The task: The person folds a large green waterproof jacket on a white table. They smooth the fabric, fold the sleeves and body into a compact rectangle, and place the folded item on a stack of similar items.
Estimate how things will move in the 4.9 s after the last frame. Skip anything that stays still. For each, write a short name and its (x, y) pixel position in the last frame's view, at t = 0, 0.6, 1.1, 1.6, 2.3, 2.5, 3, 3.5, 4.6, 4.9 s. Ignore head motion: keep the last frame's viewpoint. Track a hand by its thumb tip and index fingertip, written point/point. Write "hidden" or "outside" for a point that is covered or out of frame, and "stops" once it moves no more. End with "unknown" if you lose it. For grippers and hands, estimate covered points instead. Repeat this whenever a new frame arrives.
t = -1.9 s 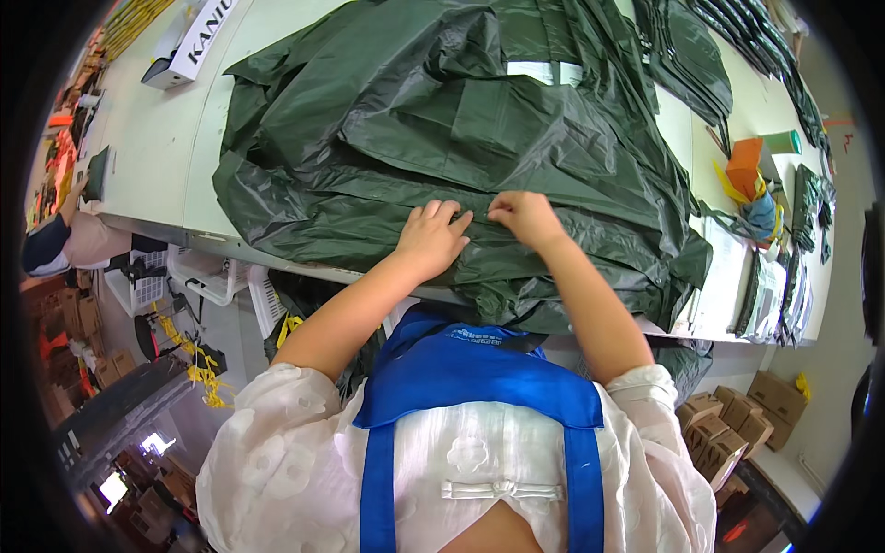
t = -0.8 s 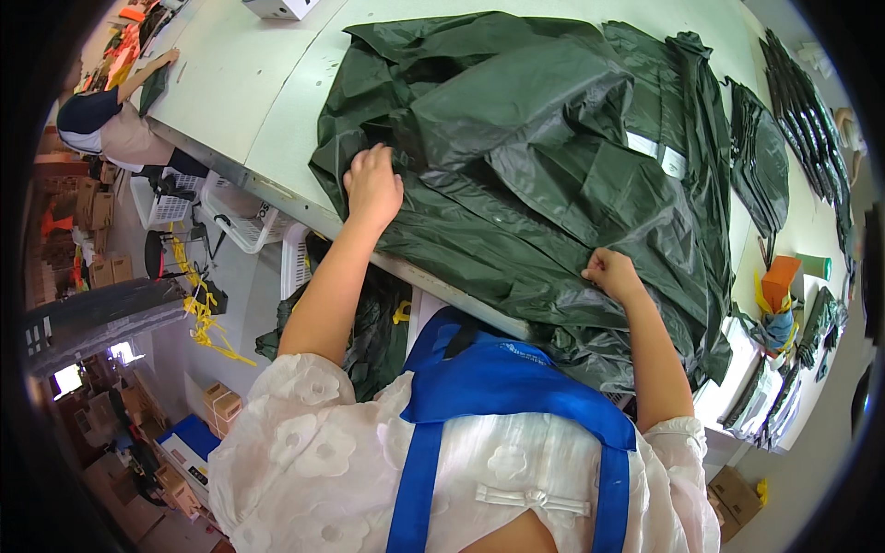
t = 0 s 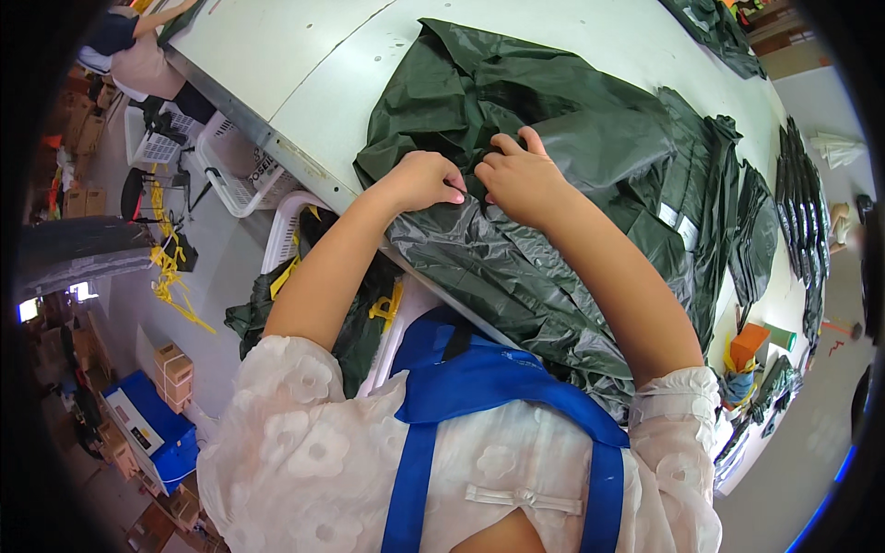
large green waterproof jacket: (539, 207) (525, 206) (531, 210) (541, 208) (541, 201) (539, 198) (543, 194) (530, 180) (539, 199) (566, 229)
left hand: (457, 201)/(456, 189) (474, 211)/(477, 202) (517, 229)/(518, 223) (524, 233)/(522, 229) (509, 273)/(510, 257) (498, 285)/(495, 273) (453, 143)/(453, 123) (373, 129)/(376, 129) (450, 190)/(450, 150) (411, 187)/(418, 171)
right hand: (490, 187)/(489, 179) (553, 202)/(551, 207) (551, 239)/(545, 232) (552, 238)/(553, 234) (530, 260)/(534, 248) (519, 233)/(528, 213) (509, 190)/(519, 171) (457, 108)/(485, 103) (487, 202)/(491, 195) (677, 274)/(684, 269)

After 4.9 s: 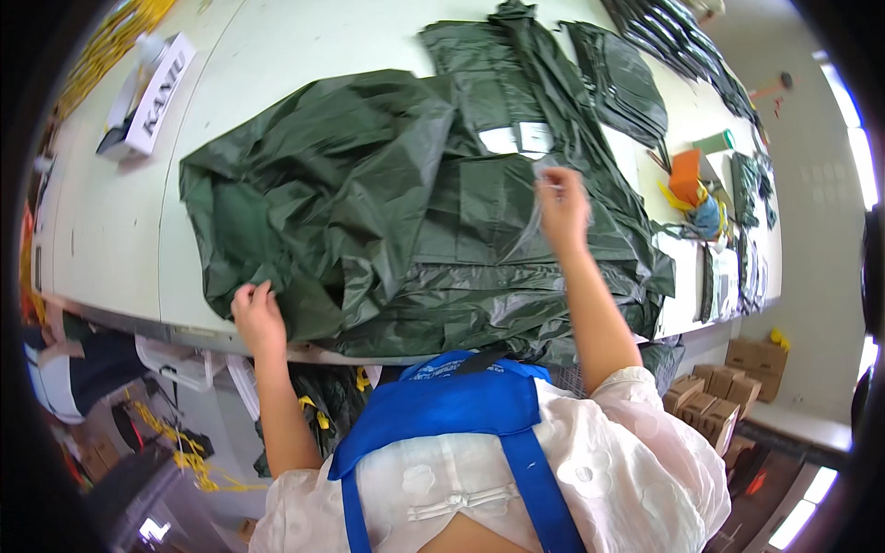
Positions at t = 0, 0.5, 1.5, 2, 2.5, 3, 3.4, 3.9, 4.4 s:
large green waterproof jacket: (415, 228) (435, 234) (339, 290) (319, 335) (347, 283) (379, 241) (343, 243) (356, 254) (374, 261)
small metal thread snips: hidden hidden (444, 273) (361, 336) (427, 249) (365, 258) (409, 205) (511, 199) hidden
left hand: (270, 297)/(265, 282) (253, 301)/(242, 289) (294, 328)/(276, 308) (298, 363)/(278, 347) (185, 333)/(140, 344) (302, 223)/(302, 209) (405, 306)/(390, 282) (312, 236)/(307, 217) (259, 215)/(263, 212)
right hand: (542, 189)/(547, 179) (642, 167)/(658, 160) (450, 285)/(430, 241) (377, 348)/(346, 307) (403, 251)/(397, 229) (366, 270)/(360, 255) (381, 226)/(378, 216) (508, 211)/(466, 208) (466, 344)/(427, 337)

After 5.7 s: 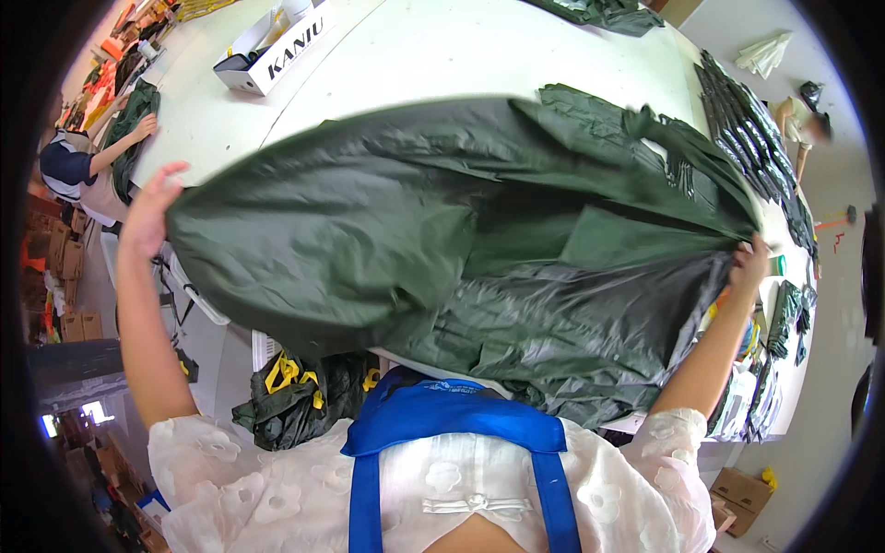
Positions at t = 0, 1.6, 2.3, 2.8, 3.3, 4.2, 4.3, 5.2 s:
large green waterproof jacket: (470, 249) (707, 51) (489, 225) (501, 214) (484, 250) (480, 198) (480, 214) (480, 216)
small metal thread snips: hidden hidden hidden (613, 232) (636, 212) (668, 183) (671, 180) hidden
right hand: (754, 233)/(750, 235) (852, 300)/(852, 287) (577, 443)/(575, 450) (608, 250)/(622, 227) (745, 308)/(748, 310) (664, 169)/(660, 157) (674, 187)/(669, 173) (699, 195)/(696, 187)

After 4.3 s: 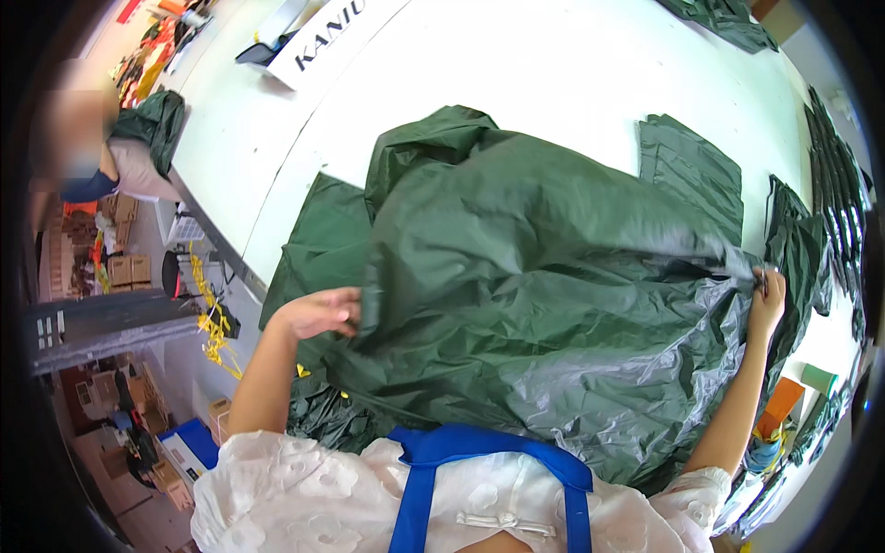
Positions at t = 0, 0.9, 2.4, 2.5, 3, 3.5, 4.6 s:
large green waterproof jacket: (526, 297) (519, 320) (524, 283) (527, 290) (585, 318) (566, 312) (564, 352)
small metal thread snips: (762, 282) hidden (650, 373) (633, 367) (761, 408) (764, 416) (719, 469)
left hand: (342, 300)/(360, 289) (301, 206)/(298, 186) (351, 265)/(330, 232) (363, 262)/(344, 227) (415, 323)/(422, 285) (400, 320)/(403, 282) (486, 470)/(514, 457)
right hand: (763, 286)/(763, 268) (785, 313)/(785, 300) (647, 376)/(664, 350) (630, 369)/(649, 343) (757, 395)/(765, 396) (757, 412)/(759, 415) (583, 508)/(582, 497)

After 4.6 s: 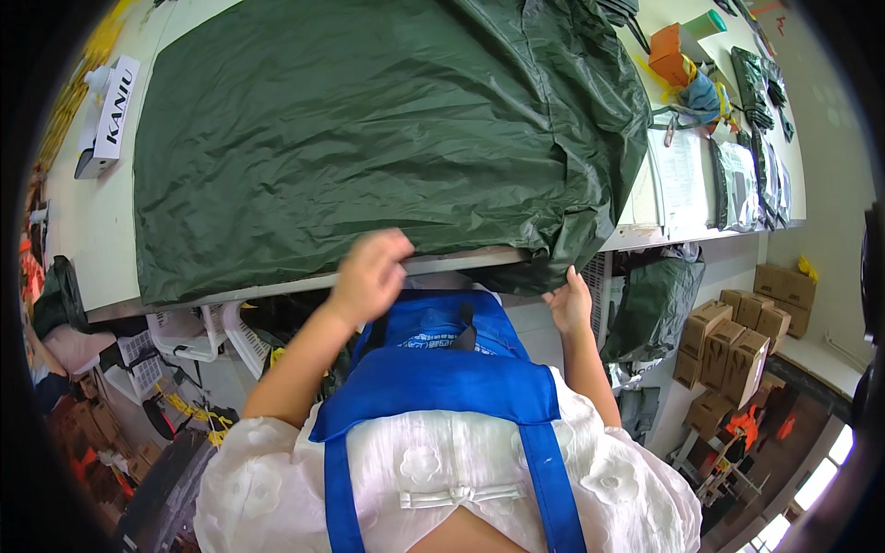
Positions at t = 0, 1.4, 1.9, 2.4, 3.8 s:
large green waterproof jacket: (394, 138) (436, 120) (413, 127) (359, 152) (355, 130)
left hand: (403, 280)/(410, 240) (438, 182)/(419, 181) (513, 229)/(510, 237) (295, 230)/(280, 230) (266, 232)/(256, 217)
right hand: (571, 267)/(559, 259) (628, 130)/(623, 116) (619, 104)/(621, 96) (475, 210)/(468, 184) (465, 225)/(463, 182)

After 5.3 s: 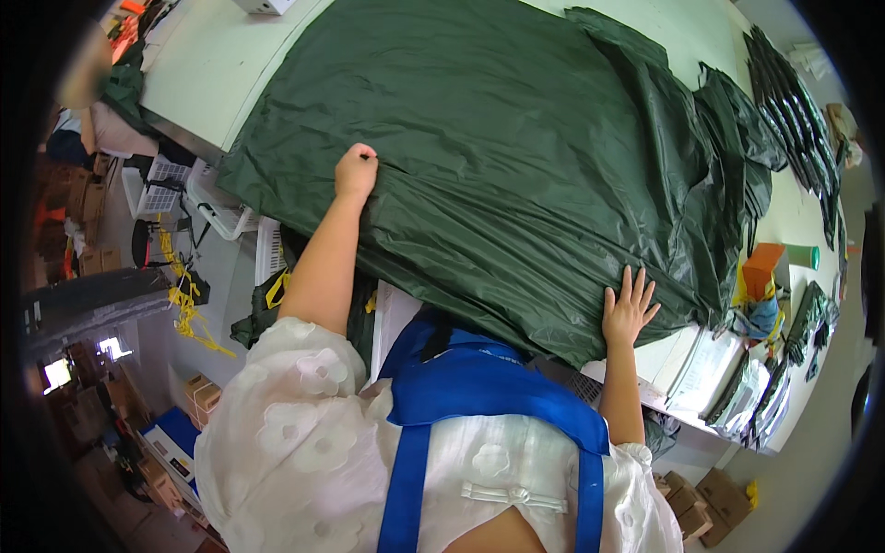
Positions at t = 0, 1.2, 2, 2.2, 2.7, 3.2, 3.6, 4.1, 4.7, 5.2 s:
large green waterproof jacket: (498, 180) (495, 169) (555, 197) (555, 196) (563, 191) (581, 189) (562, 181) (575, 198) (543, 177) (519, 150)
left hand: (379, 153)/(374, 153) (391, 98)/(373, 64) (455, 229)/(472, 193) (449, 233)/(467, 197) (466, 230)/(478, 196) (665, 227)/(675, 197) (651, 235)/(656, 210) (638, 149)/(627, 140) (471, 61)/(439, 38) (557, 222)/(561, 197)
right hand: (611, 291)/(632, 270) (673, 241)/(684, 236) (666, 351)/(670, 358) (701, 284)/(718, 279) (733, 207)/(742, 209) (777, 156)/(768, 153) (622, 206)/(634, 161) (708, 301)/(711, 291) (647, 258)/(666, 233) (560, 178)/(565, 164)

